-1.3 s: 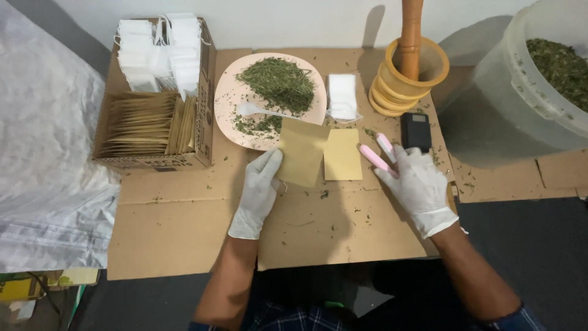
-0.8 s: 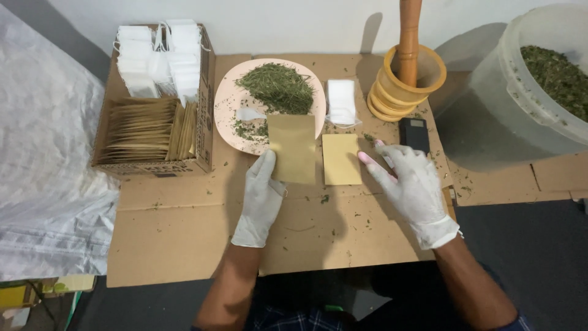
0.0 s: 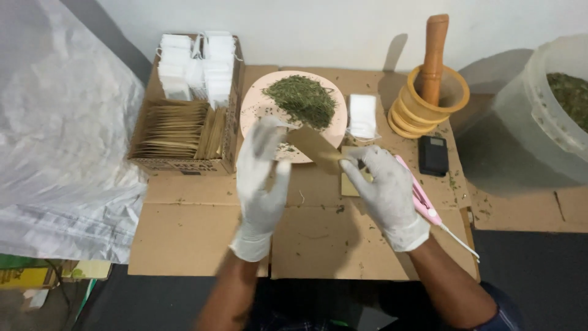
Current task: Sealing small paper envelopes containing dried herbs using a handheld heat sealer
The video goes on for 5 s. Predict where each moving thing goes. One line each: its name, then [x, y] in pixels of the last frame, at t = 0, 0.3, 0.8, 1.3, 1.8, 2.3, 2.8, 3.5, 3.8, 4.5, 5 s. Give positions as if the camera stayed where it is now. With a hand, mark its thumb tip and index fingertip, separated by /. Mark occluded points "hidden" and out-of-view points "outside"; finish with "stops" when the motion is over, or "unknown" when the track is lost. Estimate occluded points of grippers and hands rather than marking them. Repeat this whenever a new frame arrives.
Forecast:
brown paper envelope: [315, 149] [283, 124] [222, 77] [184, 80] [185, 93] [194, 93] hidden hidden hidden hidden hidden
left hand: [286, 152]/[283, 127] [276, 118]/[304, 129] [212, 65]/[210, 76] [169, 70]/[171, 72] [168, 85]/[161, 94] [189, 87]/[195, 90] [207, 92]/[202, 98] [184, 73]/[184, 95] [200, 80]/[194, 90] [212, 100]/[205, 97] [202, 86]/[201, 85]
right hand: [340, 161]/[346, 159] [327, 172]/[326, 164] [354, 157]/[356, 136] [382, 186]/[379, 173] [382, 185]/[379, 175] [388, 181]/[380, 174] [377, 189]/[369, 180] [397, 182]/[387, 174] [401, 182]/[392, 173] stops

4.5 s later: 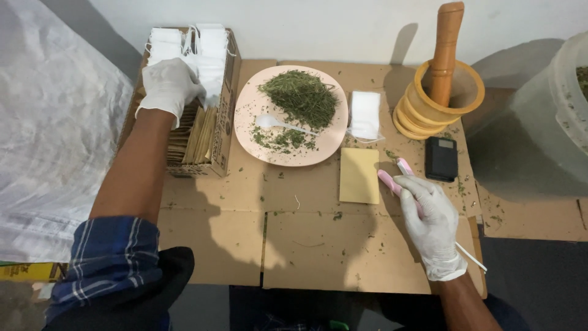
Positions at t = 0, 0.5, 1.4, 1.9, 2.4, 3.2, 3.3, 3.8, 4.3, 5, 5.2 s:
white drawstring tea bag: hidden hidden [261, 78] [379, 201] [385, 194] [391, 202] [395, 206] [392, 219] [373, 202] [338, 188] [332, 180]
pink handheld heat sealer: [400, 179] [400, 179] [400, 179] [400, 179] [400, 179] [400, 179] [400, 179] [400, 179] [400, 179] [407, 193] [422, 193]
left hand: [206, 97]/[199, 94] [195, 82]/[194, 81] [246, 76]/[241, 77] [372, 200]/[363, 191] [383, 194]/[372, 185] [384, 200]/[381, 196] [385, 205]/[384, 200] [369, 196]/[367, 201] [351, 181]/[353, 195] [323, 166]/[325, 180] [310, 160]/[314, 172]
right hand: [406, 189]/[396, 181] [403, 190]/[395, 180] [406, 194]/[399, 179] [394, 196]/[384, 180] [393, 194]/[394, 172] [451, 195]/[416, 168] [399, 209]/[408, 176] [388, 202]/[384, 198] [380, 198]/[381, 186] [403, 211]/[423, 188] [417, 210]/[437, 187]

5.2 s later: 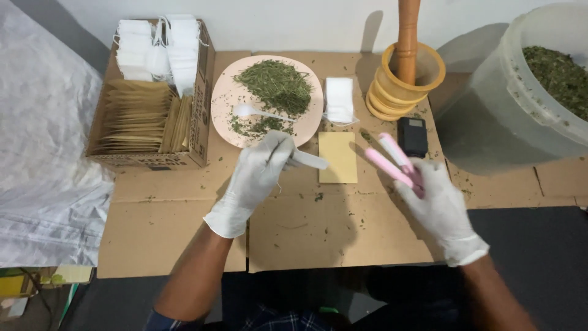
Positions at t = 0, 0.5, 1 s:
white drawstring tea bag: [310, 160] [326, 168] [337, 170]
pink handheld heat sealer: [394, 165] [373, 182] [349, 177]
left hand: [287, 141]/[292, 153] [301, 154]/[306, 163] [316, 156]/[319, 160]
right hand: [393, 187]/[409, 163] [370, 201]/[373, 165] [353, 196]/[357, 169]

